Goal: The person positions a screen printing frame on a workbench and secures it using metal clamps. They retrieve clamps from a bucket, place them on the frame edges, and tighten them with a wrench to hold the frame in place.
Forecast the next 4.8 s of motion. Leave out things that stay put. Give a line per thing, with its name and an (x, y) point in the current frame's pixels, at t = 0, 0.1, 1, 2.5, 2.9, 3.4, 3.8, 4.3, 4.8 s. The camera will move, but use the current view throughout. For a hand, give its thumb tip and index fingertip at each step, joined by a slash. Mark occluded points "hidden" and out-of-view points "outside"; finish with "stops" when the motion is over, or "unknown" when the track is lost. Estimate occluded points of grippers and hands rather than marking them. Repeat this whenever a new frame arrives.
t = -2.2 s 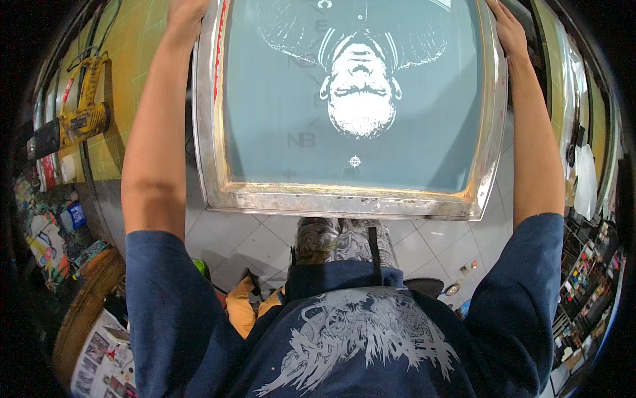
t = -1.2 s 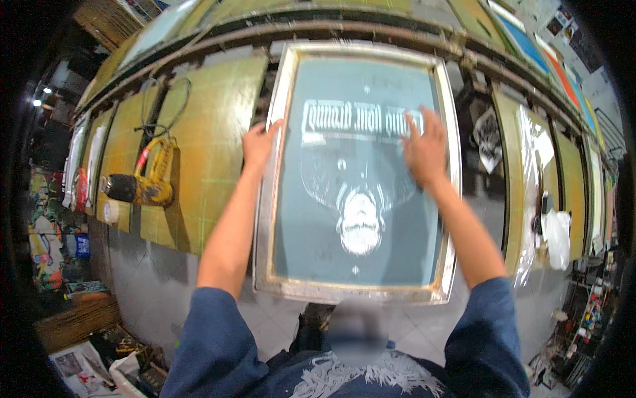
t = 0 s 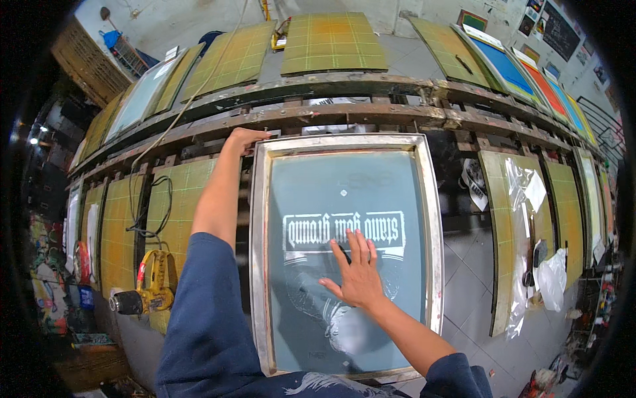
left hand: (271, 133)/(265, 140) (278, 131)/(272, 139) stops

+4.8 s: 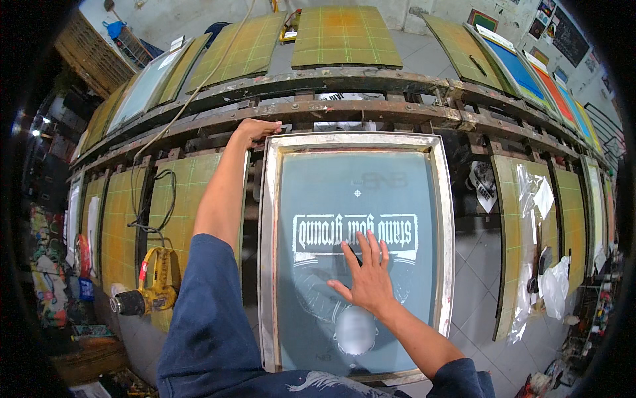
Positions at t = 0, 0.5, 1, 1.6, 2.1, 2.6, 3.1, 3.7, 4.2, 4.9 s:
aluminum screen printing frame with blue-gray mesh: (356, 254) (355, 254) (354, 250) (355, 252) (353, 268) (354, 276) (354, 275) (355, 266) (354, 259) (353, 249)
left hand: (280, 123)/(279, 130) (277, 124)/(280, 129) (276, 121)/(275, 125) (277, 127)/(260, 128) (267, 314)/(256, 301) (268, 307)/(265, 302) (269, 299)/(263, 293) (268, 306)/(265, 300) (265, 237)/(261, 231) (259, 238)/(252, 234)
right hand: (330, 282)/(347, 245) (330, 283)/(347, 246) (330, 281)/(346, 244) (335, 279)/(350, 242) (445, 273)/(462, 255) (445, 266)/(447, 253) (445, 261)/(453, 249) (446, 271)/(450, 260) (445, 181)/(454, 168) (431, 123)/(436, 129)

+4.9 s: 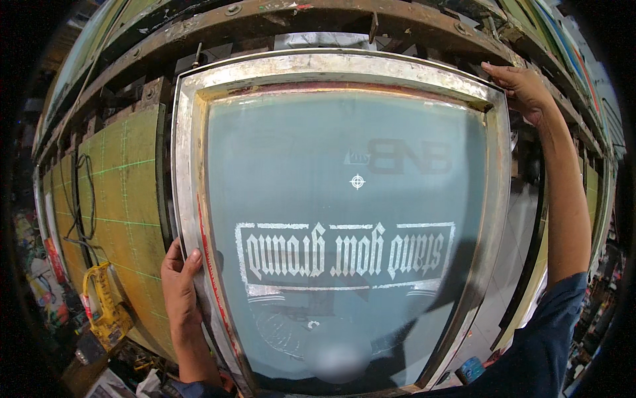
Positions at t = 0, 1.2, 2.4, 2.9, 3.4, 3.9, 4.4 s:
aluminum screen printing frame with blue-gray mesh: (346, 279) (343, 282) (324, 251) (327, 248) (332, 255) (344, 254) (346, 238)
left hand: (197, 248)/(191, 233) (197, 248)/(195, 230) (212, 58)/(205, 77) (212, 62)/(201, 81) (217, 68)/(208, 82) (232, 65)/(219, 77) (233, 63)/(222, 73)
right hand: (485, 64)/(485, 74) (482, 62)/(475, 67) (447, 64)/(457, 78) (452, 74)/(461, 85) (459, 77)/(466, 81) (477, 83)/(477, 88) (476, 79)/(469, 82)

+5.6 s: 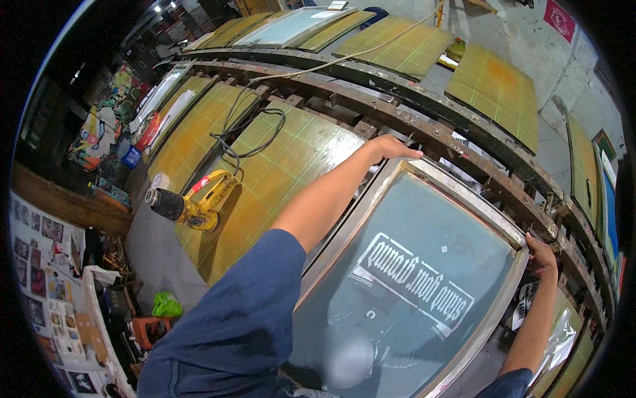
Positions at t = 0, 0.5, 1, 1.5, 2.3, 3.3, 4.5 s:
left hand: (422, 159)/(396, 148) (417, 154)/(400, 153) (418, 148)/(398, 151) (314, 262)/(309, 239) (217, 331)/(214, 312) (142, 294)/(146, 293) (184, 110)/(185, 109)
right hand: (527, 233)/(524, 238) (526, 230)/(523, 237) (526, 233)/(528, 242) (456, 346)/(486, 338) (274, 360)/(288, 352) (162, 272)/(163, 257) (151, 252)/(157, 256)

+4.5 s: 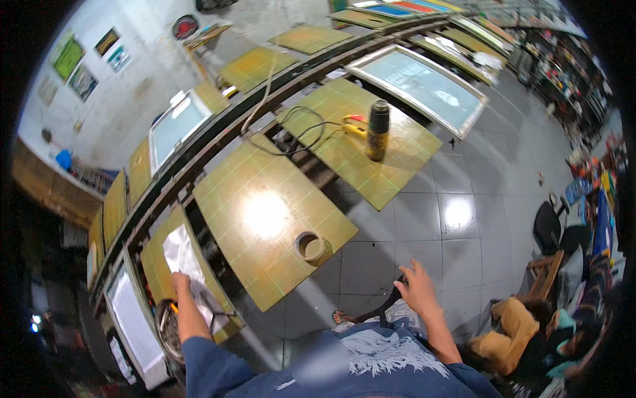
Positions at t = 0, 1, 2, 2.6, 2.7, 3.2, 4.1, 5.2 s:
small dark metal wrench: hidden (499, 154) (477, 53) (416, 30) (408, 30) (398, 36) (392, 27) (397, 34)
left hand: (180, 272)/(178, 275) (478, 170)/(473, 165) (431, 71)/(424, 72) (398, 43)/(393, 45) (396, 46)/(387, 47) (398, 49)/(389, 51) stops
right hand: (396, 285)/(402, 268) (482, 183)/(477, 181) (473, 73)/(471, 76) (413, 42)/(414, 43) (405, 42)/(406, 43) (395, 47)/(395, 48) (386, 34)/(385, 33) (394, 45)/(394, 46)

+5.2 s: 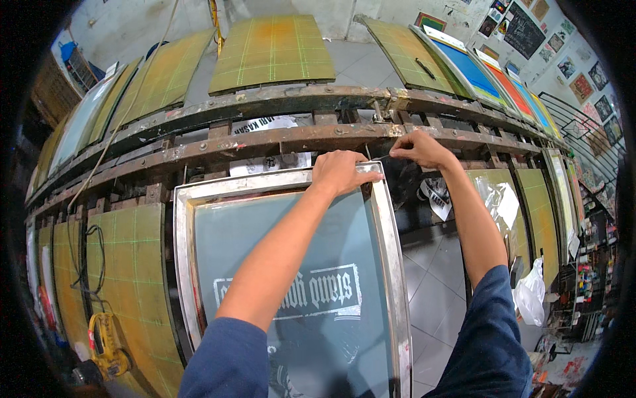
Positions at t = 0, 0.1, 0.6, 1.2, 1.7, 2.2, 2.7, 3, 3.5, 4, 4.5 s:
small dark metal wrench: (388, 156) (391, 157) (391, 158) (390, 158) (380, 150) (395, 159) (387, 159) (389, 161) (378, 151) (381, 135) (325, 168)
left hand: (384, 180)/(365, 164) (387, 180)/(368, 165) (375, 178)/(359, 164) (384, 181)/(365, 165) (382, 181)/(361, 171) (387, 182)/(369, 165) (383, 181)/(365, 167) (386, 182)/(365, 166) (386, 180)/(361, 170) (387, 181)/(365, 166) (194, 168)/(185, 162)
right hand: (394, 155)/(396, 153) (396, 158)/(398, 156) (353, 155)/(355, 151) (397, 157)/(397, 157) (380, 152)/(384, 147) (403, 157)/(405, 153) (392, 161)/(393, 160) (393, 164)/(394, 163) (382, 153)/(388, 147) (380, 119)/(392, 118) (323, 157)/(319, 154)

